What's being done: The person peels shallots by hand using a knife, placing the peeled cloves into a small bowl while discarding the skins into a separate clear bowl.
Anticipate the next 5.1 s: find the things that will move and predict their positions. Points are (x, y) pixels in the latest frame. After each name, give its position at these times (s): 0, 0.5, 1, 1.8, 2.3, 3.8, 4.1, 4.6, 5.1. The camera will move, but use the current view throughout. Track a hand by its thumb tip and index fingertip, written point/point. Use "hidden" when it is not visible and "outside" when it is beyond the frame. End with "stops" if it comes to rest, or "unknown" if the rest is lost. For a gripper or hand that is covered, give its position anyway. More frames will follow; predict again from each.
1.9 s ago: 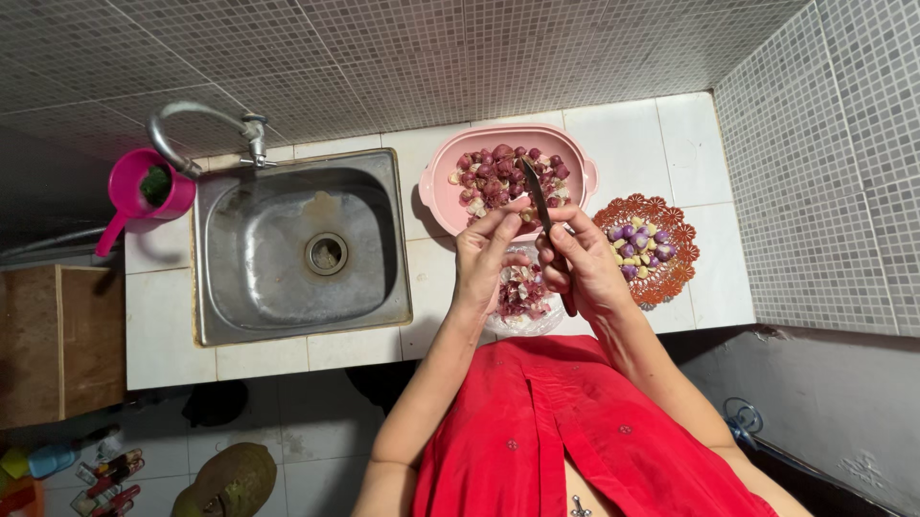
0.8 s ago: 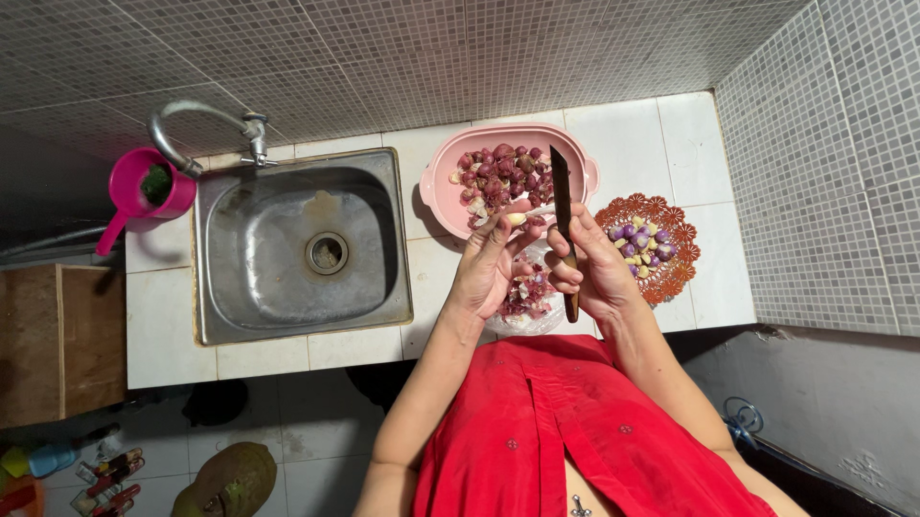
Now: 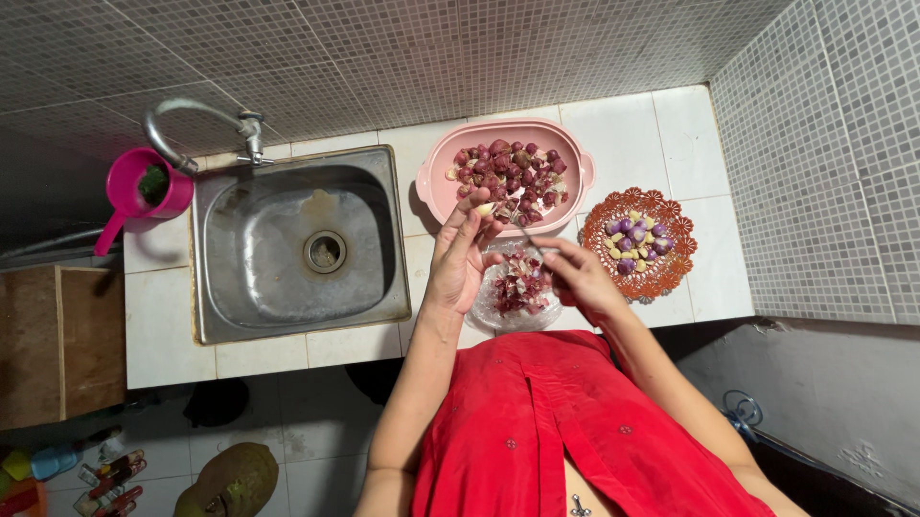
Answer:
kitchen knife with dark wooden handle: (538, 251) (528, 280) (540, 276) (522, 239) (521, 240) (526, 243) (530, 240) (535, 246) (534, 248)
pale garlic clove: (484, 210) (485, 210) (489, 213) (512, 223) (513, 224) stops
left hand: (473, 217)/(482, 194) (471, 215)/(478, 201) (473, 217)/(482, 207) (502, 231)/(508, 215) (505, 230)/(513, 217) (504, 229)/(509, 217) (506, 237)/(511, 225) (503, 231)/(513, 218) (502, 233)/(510, 216)
right hand: (549, 256)/(535, 242) (531, 279)/(520, 273) (531, 283)/(528, 276) (529, 251)/(522, 217) (531, 253)/(525, 223) (538, 251)/(523, 230) (546, 246)/(529, 233) (546, 240)/(516, 218) (544, 241)/(526, 225)

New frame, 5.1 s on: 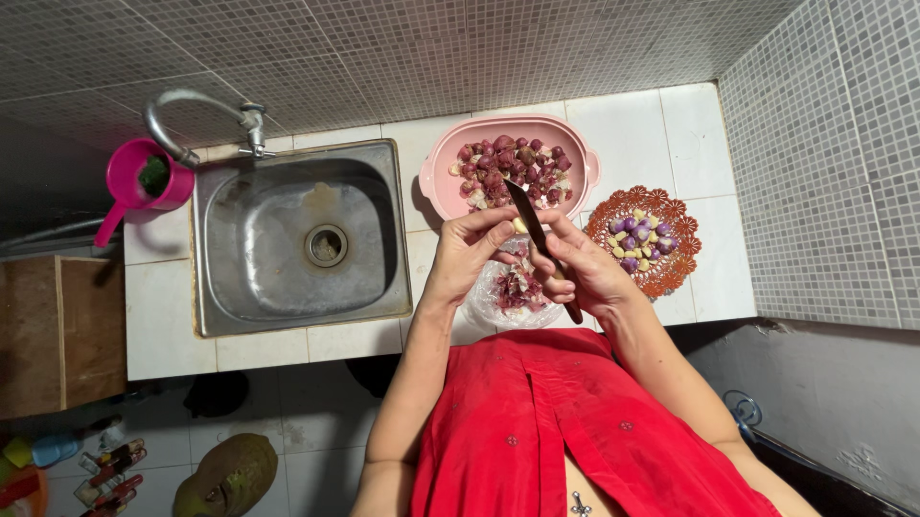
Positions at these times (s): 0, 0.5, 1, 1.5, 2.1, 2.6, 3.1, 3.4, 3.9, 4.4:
kitchen knife with dark wooden handle: (540, 244) (539, 237) (533, 241) (534, 238) (544, 239) (544, 238) (537, 255) (532, 283) (544, 271) (574, 232)
pale garlic clove: (519, 225) (515, 215) (515, 219) (514, 217) (511, 214) (512, 214) (497, 219) (492, 219) (491, 221) (539, 232)
left hand: (509, 228)/(517, 212) (516, 226)/(513, 199) (513, 226)/(509, 203) (516, 225)/(512, 204) (507, 220)/(511, 195) (505, 220)/(513, 196) (493, 225)/(498, 203) (488, 224)/(490, 208) (486, 226)/(487, 212) (528, 236)/(527, 226)
right hand: (552, 237)/(534, 220) (548, 228)/(532, 213) (541, 240)/(527, 218) (541, 240)/(526, 220) (555, 231)/(536, 214) (556, 230)/(535, 211) (546, 260)/(530, 246) (534, 278)/(523, 271) (531, 271)/(532, 263) (544, 239)/(541, 226)

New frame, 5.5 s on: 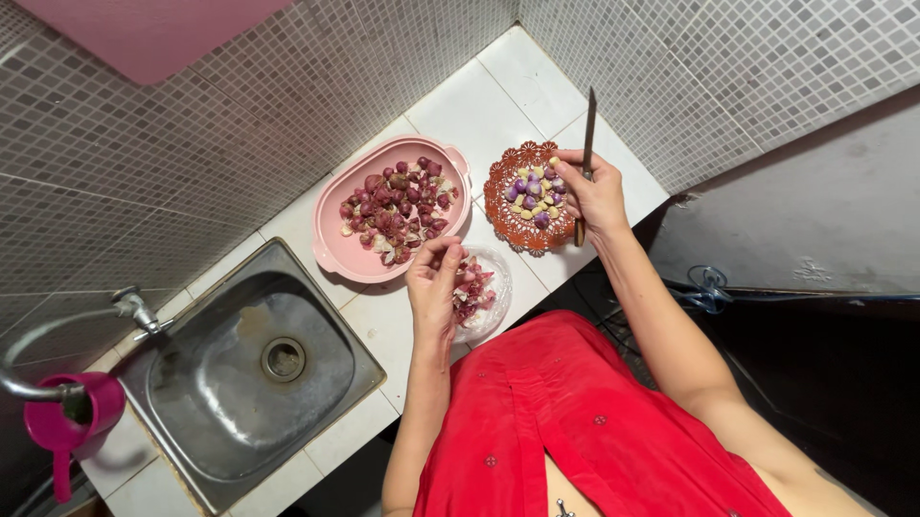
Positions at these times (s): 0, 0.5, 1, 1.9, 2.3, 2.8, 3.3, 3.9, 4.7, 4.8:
kitchen knife with dark wooden handle: (586, 165) (562, 188) (550, 183) (439, 275) (431, 250) (389, 203) (372, 208) (373, 204) (397, 229) (398, 230)
pale garlic clove: (553, 162) (549, 193) hidden hidden hidden hidden hidden hidden hidden hidden
left hand: (456, 247)/(457, 241) (442, 253)/(444, 247) (435, 255)/(436, 249) (394, 286)/(397, 279) (361, 303)/(370, 294) (335, 303)/(352, 292) (317, 298)/(335, 288) (320, 292)/(338, 283) (366, 264)/(357, 249) (368, 264)/(357, 250)
right hand: (558, 166)/(555, 157) (547, 194)/(552, 190) (544, 201)/(551, 193) (432, 300)/(432, 288) (414, 264)/(416, 259) (392, 211)/(379, 200) (393, 210)/(378, 203) (397, 211)/(383, 198) (379, 260)/(372, 239) (380, 261)/(373, 240)

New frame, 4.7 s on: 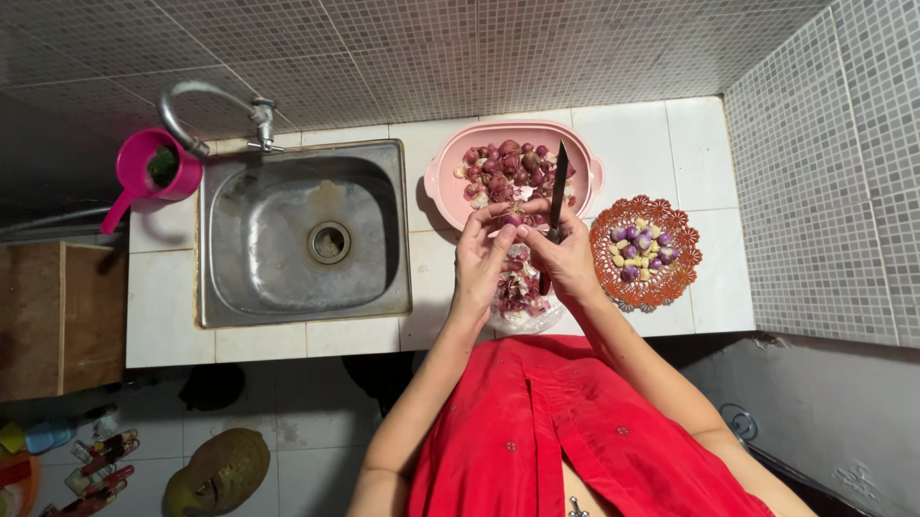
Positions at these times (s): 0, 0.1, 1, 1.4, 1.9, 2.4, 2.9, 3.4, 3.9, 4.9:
kitchen knife with dark wooden handle: (555, 215) (555, 217) (514, 239) (516, 238) (522, 231) (547, 242) (540, 248) (550, 241) (552, 253) (524, 248)
small purple shallot: (513, 220) (515, 222) (502, 221) (509, 225) (512, 228) (517, 228) (511, 232) (510, 230) (492, 228) (488, 220)
left hand: (510, 227)/(505, 208) (513, 229)/(506, 209) (500, 232)/(493, 210) (507, 235)/(500, 217) (514, 236)/(508, 217) (507, 235)/(526, 216) (520, 238)/(520, 213) (511, 238)/(521, 212) (495, 237)/(498, 207) (486, 230)/(493, 202)
right hand: (521, 231)/(525, 209) (522, 232)/(526, 211) (519, 253)/(516, 217) (523, 252)/(522, 225) (529, 241)/(526, 230) (558, 235)/(548, 235) (548, 240)/(533, 237) (564, 234)/(541, 221) (555, 243)/(540, 232) (528, 260)/(525, 217)

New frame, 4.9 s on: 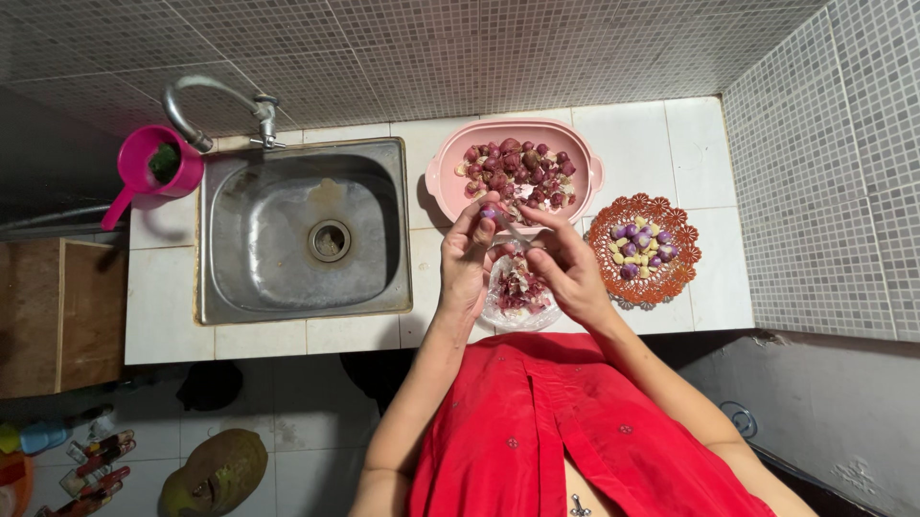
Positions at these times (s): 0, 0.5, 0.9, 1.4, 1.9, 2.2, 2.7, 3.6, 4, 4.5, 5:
kitchen knife with dark wooden handle: (526, 241) (512, 238) (514, 228) (520, 217) (540, 245) (535, 273) (537, 273) (519, 242) (521, 233) (536, 243) (531, 246)
small purple shallot: (490, 214) (497, 212) (504, 218) (510, 220) (505, 221) (497, 216) (496, 214) (500, 218) stops
left hand: (487, 223)/(495, 196) (492, 227)/(502, 202) (501, 229)/(513, 208) (510, 228)/(520, 212) (503, 226)/(510, 206) (496, 220)/(499, 196) (493, 220)/(491, 197) (489, 221)/(507, 200) (500, 224)/(504, 202) stops
right hand: (530, 253)/(527, 211) (516, 249)/(513, 212) (518, 240)/(522, 218) (527, 230)/(529, 217) (540, 229)/(536, 223) (528, 277)/(527, 266) (539, 265)/(528, 258) (525, 251)/(517, 217) (530, 245)/(519, 219) (545, 235)/(523, 217) (539, 241)/(518, 219)

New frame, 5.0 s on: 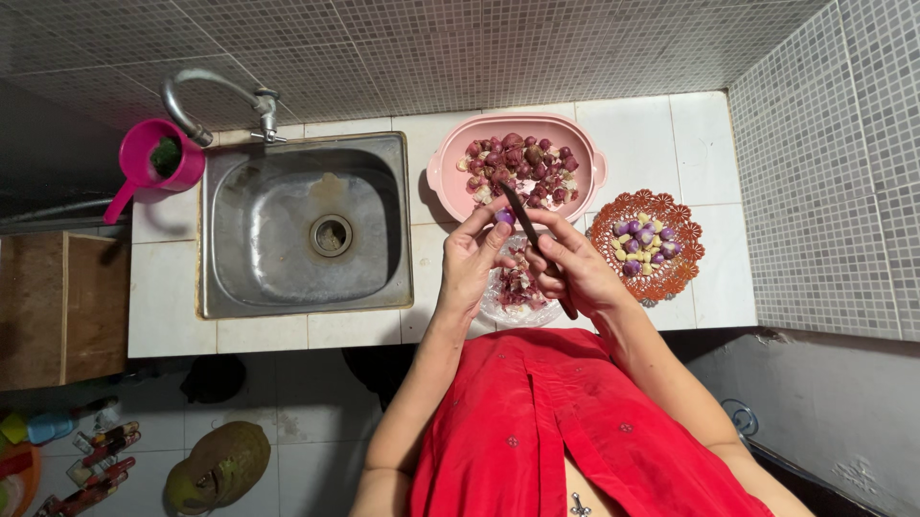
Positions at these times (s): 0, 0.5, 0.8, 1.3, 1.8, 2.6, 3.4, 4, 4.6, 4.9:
kitchen knife with dark wooden handle: (535, 243) (548, 230) (541, 250) (540, 273) (535, 280) (520, 241) (530, 244) (518, 243) (521, 241) (539, 251)
left hand: (508, 224)/(510, 197) (501, 226)/(505, 196) (494, 223)/(496, 200) (491, 223)/(492, 199) (491, 222)/(492, 198) (507, 236)/(499, 205) (508, 236)/(491, 200) (508, 240)/(484, 200) (512, 241)/(490, 203) (511, 241)/(495, 204)
right hand: (543, 238)/(522, 216) (561, 226)/(543, 199) (543, 248)/(527, 229) (547, 278)/(531, 260) (540, 275)/(526, 266) (527, 250)/(519, 215) (539, 249)/(522, 222) (524, 253)/(512, 220) (531, 254)/(518, 222) (547, 244)/(525, 227)

